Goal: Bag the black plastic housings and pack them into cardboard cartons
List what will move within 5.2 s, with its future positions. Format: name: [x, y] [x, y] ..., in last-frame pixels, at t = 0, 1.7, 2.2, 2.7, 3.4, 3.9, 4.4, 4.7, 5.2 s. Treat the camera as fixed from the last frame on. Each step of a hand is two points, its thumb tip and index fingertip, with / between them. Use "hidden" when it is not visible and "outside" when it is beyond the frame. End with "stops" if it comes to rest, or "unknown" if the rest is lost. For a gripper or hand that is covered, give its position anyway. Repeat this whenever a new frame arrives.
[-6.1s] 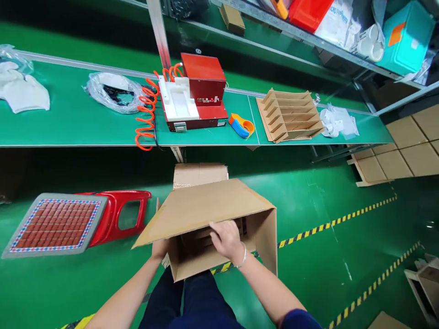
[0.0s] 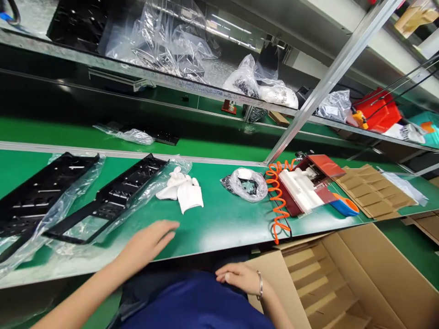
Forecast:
left hand: [173, 237]/[180, 232] [220, 260]/[217, 267] [172, 197]/[176, 196] [176, 203]/[170, 215] unknown
right hand: [222, 276]/[214, 275] [195, 200]/[192, 206] [258, 187]/[239, 186] [182, 222]/[187, 215] [167, 228]/[174, 223] [182, 212]/[185, 216] [172, 229]/[179, 231] [181, 216]/[186, 212] [170, 248]/[183, 245]

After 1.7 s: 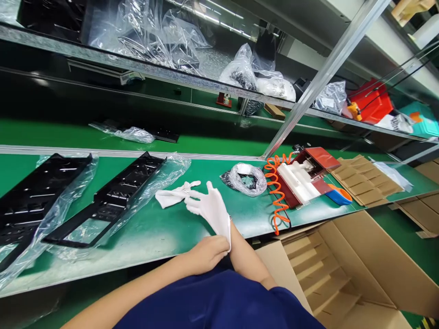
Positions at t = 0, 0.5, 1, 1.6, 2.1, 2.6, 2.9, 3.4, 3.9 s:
black plastic housing: [144, 133] [144, 133] [144, 133] [144, 133] [144, 133] [144, 133] [144, 133] [144, 133] [151, 124]
left hand: [224, 253]/[222, 259] [173, 195]/[176, 193] [177, 200]/[172, 212] unknown
right hand: [196, 197]/[193, 203] [258, 182]/[239, 181] [185, 218]/[189, 212] [171, 226]/[177, 221] [184, 209]/[187, 212] [175, 226]/[182, 228] [184, 213]/[189, 209] [175, 245]/[187, 241] [171, 144]/[171, 137]

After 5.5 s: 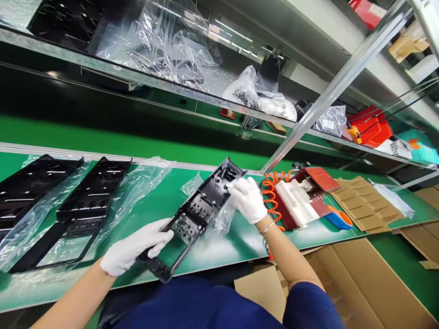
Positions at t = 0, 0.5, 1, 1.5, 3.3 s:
black plastic housing: [195, 216] [230, 190] [278, 210] [265, 211] [214, 224]
clear plastic bag: [209, 203] [201, 189] [220, 208] [177, 193] [196, 187]
right hand: [237, 194]/[231, 192] [229, 230]/[225, 221] [268, 246]/[267, 256] [262, 246]/[262, 250] [280, 224]/[271, 215]

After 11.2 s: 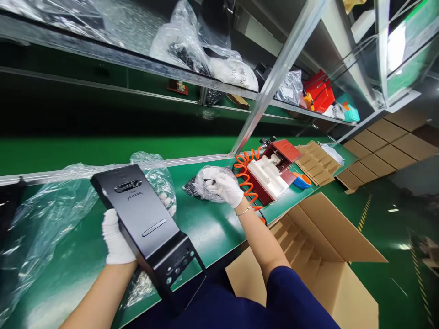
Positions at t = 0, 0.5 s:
black plastic housing: [147, 230] [161, 232]
small black plastic insert: [209, 182] [130, 186]
left hand: [107, 209]/[149, 190] [128, 210]/[145, 201]
right hand: [211, 178]/[212, 181] [125, 186]/[140, 186]

